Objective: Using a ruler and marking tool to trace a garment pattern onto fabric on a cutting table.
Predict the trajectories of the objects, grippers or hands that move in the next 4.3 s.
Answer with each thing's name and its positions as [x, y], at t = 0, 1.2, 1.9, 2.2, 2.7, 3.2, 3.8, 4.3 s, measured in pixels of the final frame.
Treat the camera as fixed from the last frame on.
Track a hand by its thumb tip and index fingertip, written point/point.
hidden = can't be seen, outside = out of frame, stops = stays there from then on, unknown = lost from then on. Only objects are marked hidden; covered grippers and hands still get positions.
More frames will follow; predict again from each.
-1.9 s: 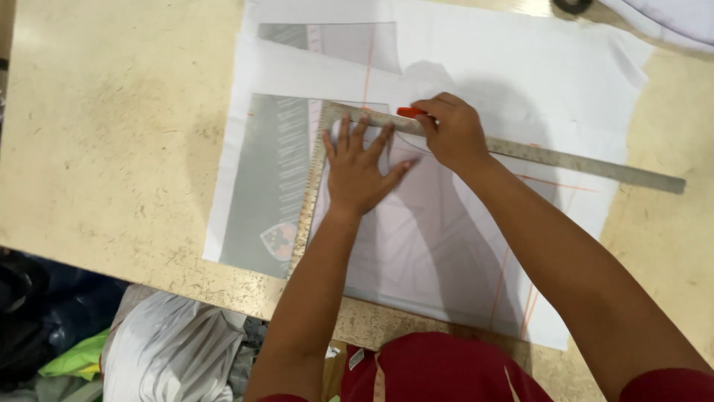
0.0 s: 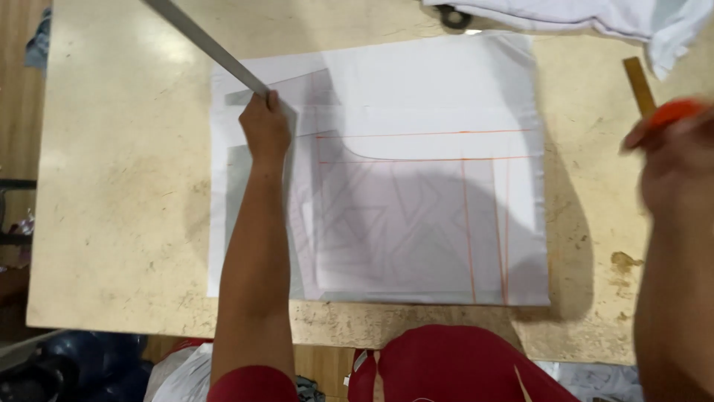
metal L-shaped ruler: [229, 64] [213, 71] [216, 72] [218, 72] [220, 64] [287, 22] [546, 387] outside
orange tailor's chalk: [673, 114] [575, 132] [316, 69] [413, 128] [598, 241] [657, 352] outside outside
left hand: [272, 94]/[280, 108] [271, 70]/[283, 76] [271, 70]/[285, 78] [271, 71]/[284, 76] [278, 69]/[288, 77] [340, 75]/[349, 83] outside outside
right hand: [661, 127]/[681, 133] [580, 133]/[577, 122] [322, 67]/[318, 69] unknown

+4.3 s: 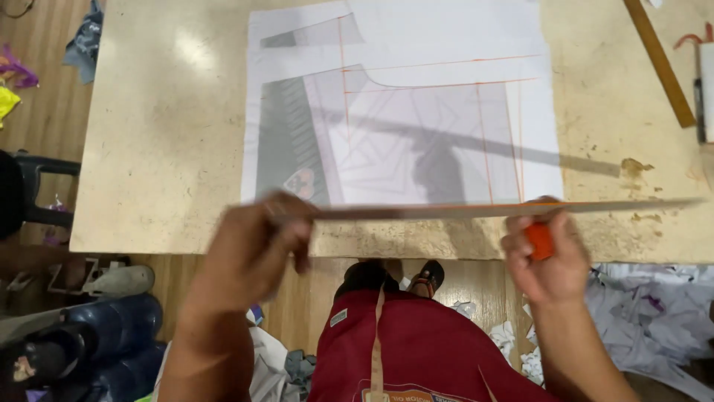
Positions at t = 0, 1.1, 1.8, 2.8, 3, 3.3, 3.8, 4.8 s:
metal L-shaped ruler: [413, 212] [297, 93] [299, 96] [273, 79] [277, 83] [280, 83] [296, 91] [286, 28]
orange tailor's chalk: [540, 240] hidden hidden [265, 80] [262, 85] [345, 77] [404, 122] [561, 240]
left hand: [304, 228]/[317, 226] [271, 116]/[255, 99] [269, 110]/[256, 97] [291, 96]/[273, 85] [297, 101]/[275, 88] [299, 104]/[274, 88] [253, 107]/[255, 108] [234, 69]/[235, 81]
right hand: [557, 217]/[546, 217] [421, 52]/[456, 37] [422, 52]/[436, 41] [267, 82]/[260, 78] [262, 86]/[257, 83] [351, 74]/[345, 77] [580, 192]/[586, 184] [557, 244]/[564, 242]

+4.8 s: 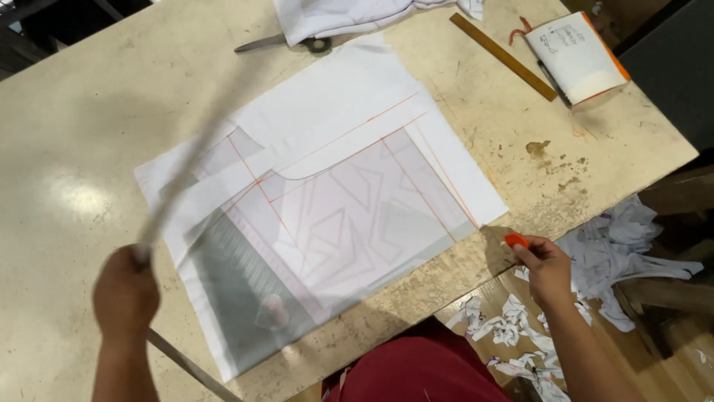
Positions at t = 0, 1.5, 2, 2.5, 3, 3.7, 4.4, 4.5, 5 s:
metal L-shaped ruler: [176, 188] [0, 276] [15, 288] [17, 293] [50, 258] [23, 289] [105, 307] [104, 308] [56, 276]
orange tailor's chalk: [517, 241] [443, 263] [448, 266] [451, 268] [453, 266] [397, 218] [151, 210] [138, 209] [325, 249]
left hand: [142, 257]/[147, 264] [38, 254]/[56, 252] [58, 261]/[85, 257] [55, 263]/[87, 261] [108, 231]/[124, 228] [80, 260]/[100, 254] [170, 295]/[191, 283] [170, 297]/[190, 284] [113, 250]/[134, 249]
right hand: [517, 247]/[520, 241] [442, 267]/[450, 264] [447, 267]/[459, 265] [449, 271]/[461, 263] [454, 272]/[458, 262] [390, 223]/[398, 216] [150, 212]/[152, 209] [142, 209]/[138, 208] [324, 251]/[327, 245]

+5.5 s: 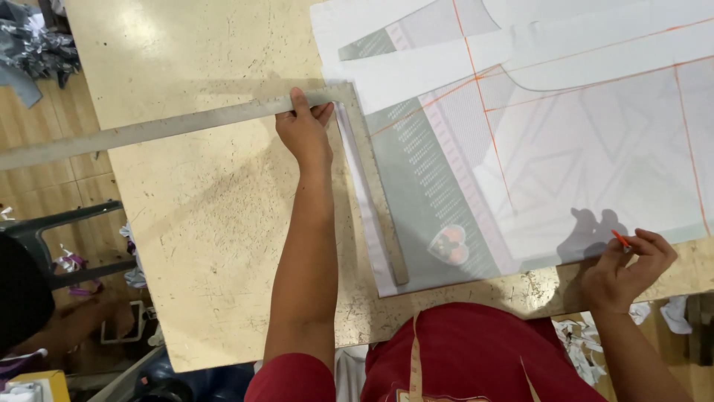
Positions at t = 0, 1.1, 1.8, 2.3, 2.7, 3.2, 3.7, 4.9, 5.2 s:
metal L-shaped ruler: [229, 115] [226, 110] [225, 108] [219, 111] [207, 122] [202, 157] [212, 213] [249, 231] [243, 227]
orange tailor's chalk: [621, 239] [598, 225] [341, 66] [387, 53] [638, 210] [679, 222] [681, 226] [676, 230] [661, 230]
left hand: [294, 92]/[299, 87] [290, 85]/[296, 82] [288, 83]/[296, 85] [288, 84]/[292, 84] [277, 90]/[281, 83] [279, 134]/[291, 130] [295, 195]/[308, 201] [305, 219]/[315, 232] [308, 219]/[315, 228]
right hand: [624, 241]/[626, 238] [593, 226]/[604, 225] [346, 63]/[338, 65] [423, 52]/[384, 52] [632, 216]/[639, 204] [681, 226]/[676, 218] [683, 230]/[683, 222] [676, 231]/[679, 227] [660, 230]/[662, 227]

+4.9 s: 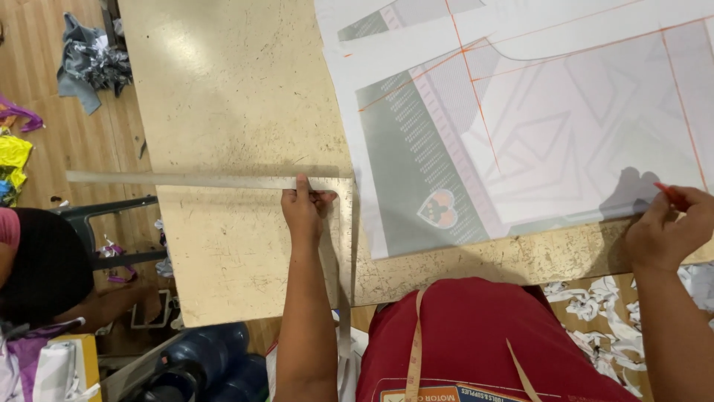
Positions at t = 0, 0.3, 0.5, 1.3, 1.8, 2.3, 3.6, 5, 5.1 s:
metal L-shaped ruler: [251, 182] [247, 177] [248, 175] [552, 123] [366, 58] [373, 36] [365, 35] [371, 41] [367, 46]
orange tailor's chalk: [667, 192] [650, 191] [642, 196] hidden hidden hidden hidden hidden hidden
left hand: [301, 175]/[311, 190] [305, 176]/[311, 186] [309, 171]/[309, 168] [537, 249]/[487, 237] [266, 115]/[271, 135] [362, 81]/[338, 75] [382, 73]/[347, 52] [323, 97]/[313, 82] [317, 91]/[311, 90]
right hand: [667, 193]/[670, 188] [649, 191]/[651, 187] [642, 195]/[649, 192] [519, 92]/[511, 77] outside outside outside unknown

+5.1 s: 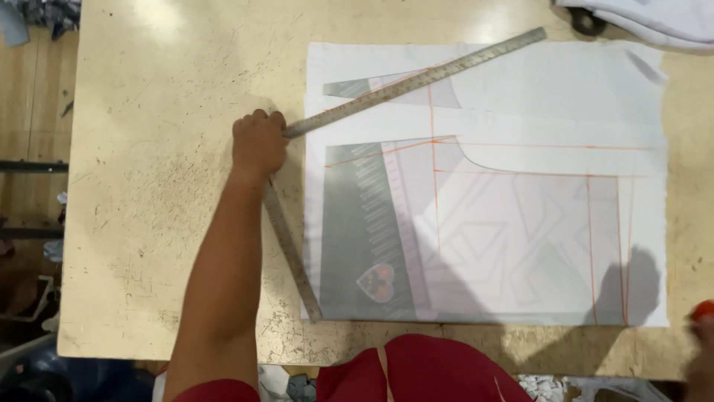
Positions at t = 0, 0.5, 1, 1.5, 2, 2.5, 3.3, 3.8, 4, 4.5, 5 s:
metal L-shaped ruler: [346, 109] [341, 142] [350, 281] [591, 186] outside outside outside outside outside hidden hidden
orange tailor's chalk: hidden [625, 375] outside [596, 381] [628, 313] [655, 258] [481, 128] [479, 135] [470, 133] [475, 120] [458, 126]
left hand: [286, 135]/[279, 131] [242, 142]/[250, 147] [288, 218]/[328, 208] [332, 250]/[311, 209] [330, 232]/[309, 205] [371, 127]/[355, 90] [534, 186]/[508, 152] stops
right hand: [710, 310]/[699, 303] [592, 337]/[612, 374] [497, 388]/outside [561, 354]/[578, 383] outside [635, 242]/[649, 262] [482, 137]/[478, 123] [484, 136]/[471, 132] [474, 138]/[462, 130] [479, 125]/[467, 118] [463, 130]/[453, 127]

